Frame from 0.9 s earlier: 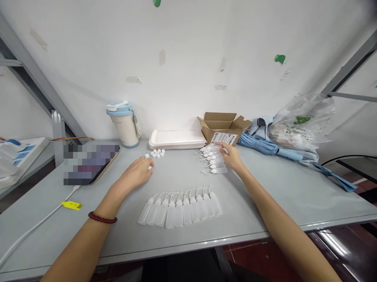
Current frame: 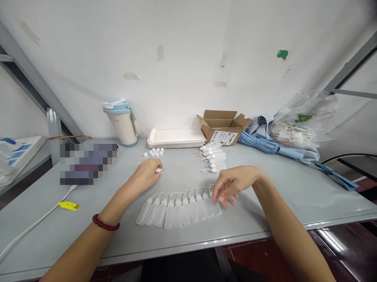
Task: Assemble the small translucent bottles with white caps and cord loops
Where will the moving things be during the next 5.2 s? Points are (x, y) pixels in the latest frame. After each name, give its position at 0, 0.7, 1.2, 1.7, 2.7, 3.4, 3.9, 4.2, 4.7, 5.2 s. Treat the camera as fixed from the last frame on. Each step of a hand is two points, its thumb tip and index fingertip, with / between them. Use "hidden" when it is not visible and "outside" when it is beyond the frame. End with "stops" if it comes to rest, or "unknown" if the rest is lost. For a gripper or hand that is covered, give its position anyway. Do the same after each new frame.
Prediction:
small translucent bottle with cord loop: (216, 204) (209, 177) (183, 174) (183, 175) (184, 178) (186, 174) (187, 174) (187, 173) (184, 171) (188, 168)
small white cap: (159, 170) (171, 165) (177, 165) (181, 168) stops
left hand: (156, 172)/(162, 170) (173, 168)/(172, 163) (179, 166)/(177, 162) (182, 170)/(180, 165) (182, 165)/(181, 165) (180, 162)/(184, 164) (180, 165)/(181, 161) (183, 164)/(180, 171) (181, 163)/(181, 170) (183, 166)/(181, 174)
right hand: (220, 202)/(216, 207) (207, 181)/(208, 182) (189, 179)/(185, 188) (189, 179)/(186, 186) (188, 177)/(197, 175) (189, 168)/(195, 170) (188, 168)/(197, 170) (190, 169)/(196, 170) (188, 172)/(193, 174) (189, 170)/(187, 166)

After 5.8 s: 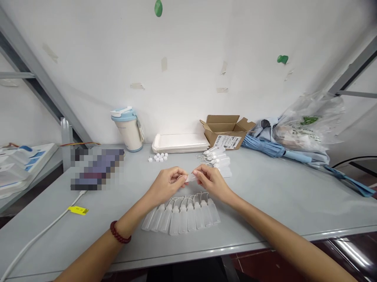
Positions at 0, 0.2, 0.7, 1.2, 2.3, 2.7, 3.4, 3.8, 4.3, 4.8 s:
small translucent bottle with cord loop: (191, 178) (190, 173) (190, 175) (193, 177) (194, 176) (214, 151) (225, 154) (223, 154) stops
small white cap: (187, 179) (185, 174) (186, 175) (189, 178) (189, 179) (207, 151) (218, 154) (216, 154) (215, 152) hidden
small white cap: hidden hidden hidden hidden hidden hidden (152, 161) (152, 163) (158, 165) (173, 173)
left hand: (190, 175)/(188, 178) (189, 172)/(187, 181) (191, 176)/(189, 184) (190, 180)/(184, 191) (191, 180)/(187, 190) (162, 161)/(165, 159) (153, 164)/(154, 159) (153, 164)/(155, 160) (159, 167)/(161, 167) (178, 172)/(175, 176)
right hand: (193, 171)/(194, 177) (193, 170)/(192, 172) (194, 168)/(196, 174) (194, 169)/(198, 177) (194, 167)/(198, 178) (214, 151)/(212, 151) (226, 157)/(226, 154) (225, 156)/(224, 153) (224, 151)/(225, 152) (212, 212)/(229, 216)

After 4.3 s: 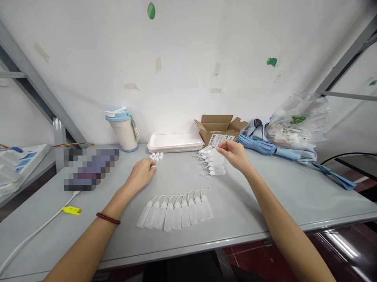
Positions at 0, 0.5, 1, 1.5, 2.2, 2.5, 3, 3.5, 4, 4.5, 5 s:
small translucent bottle with cord loop: (207, 208) (207, 208) (210, 191) (187, 176) (183, 174) (184, 173) (188, 173) (188, 173) (185, 174) stops
small white cap: (154, 165) (168, 172) (173, 174) (178, 172) (178, 170) (179, 168) (180, 173) stops
left hand: (154, 167)/(156, 167) (172, 171)/(170, 176) (177, 174)/(174, 176) (182, 173)/(181, 171) (180, 171)/(179, 167) (177, 167)/(176, 162) (183, 171)/(178, 181) stops
right hand: (217, 149)/(219, 151) (205, 209)/(221, 211) (208, 192)/(219, 196) (186, 180)/(188, 177) (182, 178)/(185, 181) (182, 178)/(186, 178) (186, 175)/(189, 172) (187, 174)/(190, 172) (187, 176)/(181, 172) stops

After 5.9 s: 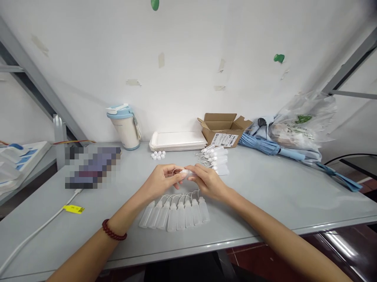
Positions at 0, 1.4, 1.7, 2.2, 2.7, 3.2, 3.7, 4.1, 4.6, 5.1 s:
small translucent bottle with cord loop: (188, 173) (192, 178) (199, 179) (218, 171) (219, 176) (222, 176) (227, 180) stops
small translucent bottle with cord loop: (204, 210) (204, 210) (204, 210) (204, 210) (204, 210) (204, 210) (204, 211) (206, 197) (187, 175) (188, 177)
small white cap: (184, 172) (188, 179) (195, 180) (212, 173) (214, 177) (217, 177) (219, 178) hidden hidden hidden
small white cap: hidden hidden hidden (157, 158) (161, 162) (165, 165) (168, 167) (171, 168) (182, 170) (181, 171)
left hand: (187, 173)/(186, 179) (190, 178)/(180, 189) (186, 176)/(179, 185) (157, 159)/(162, 156) (161, 164)/(166, 163) (164, 167)/(169, 168) (166, 168)/(172, 169) (170, 170)/(175, 170) (184, 172)/(183, 167) (186, 174)/(184, 172)
right hand: (190, 177)/(184, 170) (191, 173)/(193, 187) (197, 178)/(198, 184) (216, 175)/(214, 174) (221, 180)/(216, 176) (222, 179)/(216, 177) (203, 207)/(218, 214) (204, 196)/(217, 201) (188, 180)/(192, 183) (189, 183)/(187, 180)

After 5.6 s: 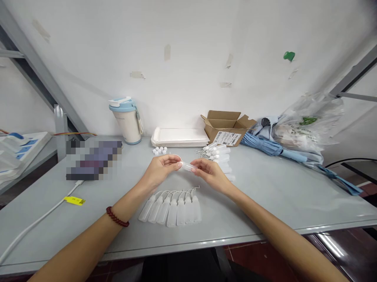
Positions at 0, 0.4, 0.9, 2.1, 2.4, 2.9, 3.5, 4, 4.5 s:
small translucent bottle with cord loop: (188, 167) (188, 166) (191, 167) (192, 168) (192, 169) (194, 166) (191, 169) (214, 147) (225, 148)
small white cap: (181, 164) (181, 164) (183, 167) (185, 171) (186, 172) (187, 169) (185, 172) (207, 148) (219, 149)
left hand: (184, 164)/(182, 161) (183, 161)/(183, 161) (187, 167)/(186, 174) (189, 169)/(185, 179) (190, 173)/(186, 176) (189, 165)/(188, 179) (190, 171)/(187, 177) (171, 159)/(170, 165) (158, 157)/(160, 150)
right hand: (192, 169)/(191, 166) (194, 166)/(192, 165) (196, 162)/(196, 164) (197, 164)/(194, 166) (197, 163)/(196, 168) (198, 163)/(194, 162) (196, 164)/(195, 167) (219, 144)/(218, 147) (228, 148)/(229, 150)

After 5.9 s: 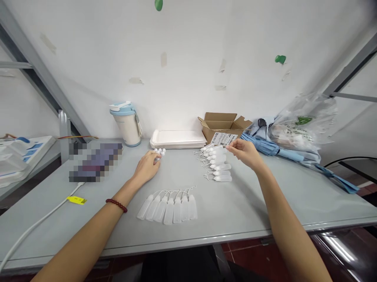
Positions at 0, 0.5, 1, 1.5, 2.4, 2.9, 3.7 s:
small translucent bottle with cord loop: (193, 208) (192, 206) (197, 191) (185, 171) (187, 171) stops
small white cap: (158, 157) (156, 159) (164, 161) (180, 166) stops
left hand: (158, 161)/(162, 158) (156, 162)/(160, 158) (165, 163)/(167, 160) (180, 166)/(182, 165) (182, 166)/(181, 165) (182, 166)/(180, 165) (183, 165)/(181, 175)
right hand: (225, 147)/(230, 151) (197, 209)/(191, 210) (196, 193)/(193, 196) (193, 180)/(185, 183) (189, 172)/(192, 171) (190, 167)/(194, 170) (193, 163)/(195, 169)

